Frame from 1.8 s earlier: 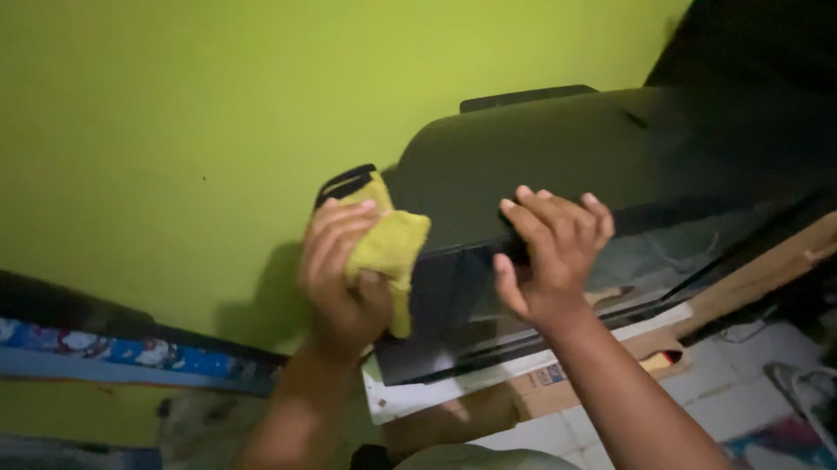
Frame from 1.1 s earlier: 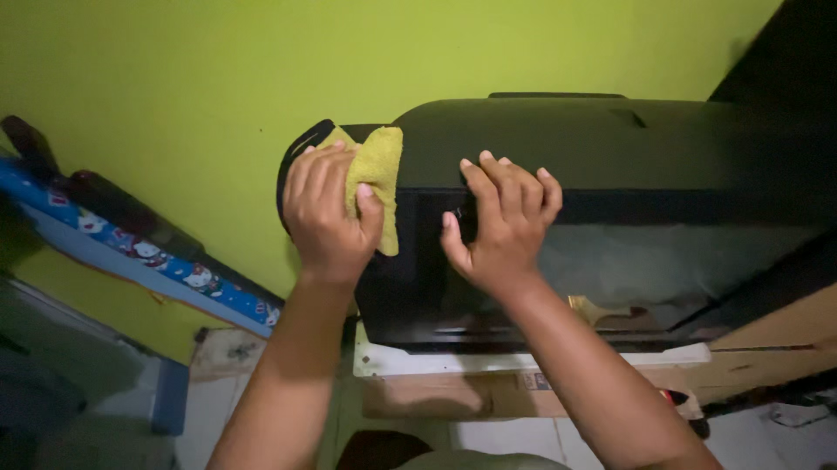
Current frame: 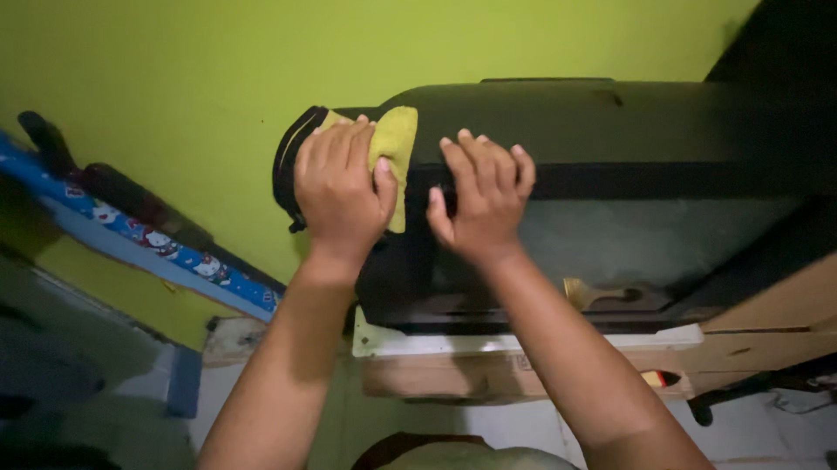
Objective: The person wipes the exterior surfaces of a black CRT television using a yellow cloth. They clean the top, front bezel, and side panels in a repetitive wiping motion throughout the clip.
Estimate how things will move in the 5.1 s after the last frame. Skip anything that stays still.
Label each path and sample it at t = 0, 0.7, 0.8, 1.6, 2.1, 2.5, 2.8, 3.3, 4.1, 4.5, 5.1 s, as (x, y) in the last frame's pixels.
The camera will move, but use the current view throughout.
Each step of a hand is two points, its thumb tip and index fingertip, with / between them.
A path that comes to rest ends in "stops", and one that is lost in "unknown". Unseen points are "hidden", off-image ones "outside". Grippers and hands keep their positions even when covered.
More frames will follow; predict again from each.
yellow cloth with black trim: (356, 163) (407, 164) (439, 165) (366, 160) (345, 165) (344, 166) (345, 165) (349, 166) (598, 160) (746, 161) outside
left hand: (384, 161)/(370, 125) (438, 159)/(421, 127) (471, 156)/(456, 124) (391, 148)/(380, 116) (369, 150)/(356, 121) (366, 151)/(355, 122) (368, 150)/(357, 122) (378, 154)/(367, 122) (642, 165)/(633, 126) (785, 157)/(775, 124) outside
right hand: (433, 189)/(447, 143) (541, 204)/(556, 149) (541, 202)/(557, 148) (576, 171)/(578, 144) (574, 164)/(582, 151) (577, 164)/(584, 152) (579, 164)/(586, 153) (575, 167)/(583, 151) (639, 213)/(661, 165) (783, 214)/(815, 167) outside

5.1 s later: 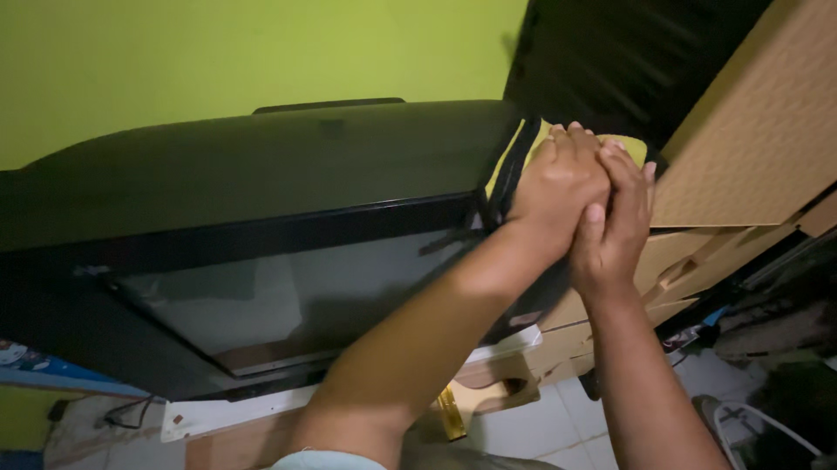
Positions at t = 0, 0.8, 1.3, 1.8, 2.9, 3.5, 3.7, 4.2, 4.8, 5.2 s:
yellow cloth with black trim: (565, 166) (568, 151) (429, 160) (280, 184) outside (27, 197) (66, 192) (177, 183) (329, 169) (431, 154)
left hand: (590, 160)/(586, 132) (561, 192)/(563, 146) (420, 200)/(411, 154) (270, 228)/(250, 180) outside (17, 209)/(16, 181) (51, 203)/(51, 178) (160, 194)/(159, 170) (332, 183)/(317, 152) (434, 172)/(418, 141)
right hand: (590, 200)/(601, 153) (558, 181)/(570, 136) (431, 180)/(429, 152) (285, 210)/(283, 176) (0, 231)/(8, 185) (33, 226)/(29, 180) (73, 219)/(67, 177) (188, 211)/(176, 170) (336, 189)/(330, 154) (441, 169)/(430, 144)

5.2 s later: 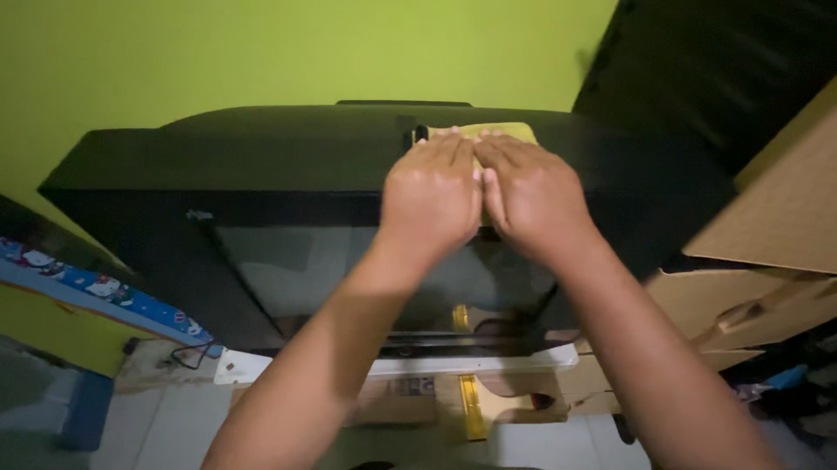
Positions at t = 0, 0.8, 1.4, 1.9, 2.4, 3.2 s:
yellow cloth with black trim: (479, 155) (671, 161) (660, 161) (569, 160) (461, 162) (267, 169)
left hand: (479, 173)/(468, 142) (680, 175)/(653, 150) (661, 177)/(639, 158) (577, 179)/(554, 155) (463, 184)/(448, 159) (256, 190)/(246, 159)
right hand: (485, 171)/(480, 146) (700, 165)/(679, 148) (675, 167)/(663, 152) (576, 166)/(569, 152) (462, 171)/(459, 154) (265, 184)/(262, 158)

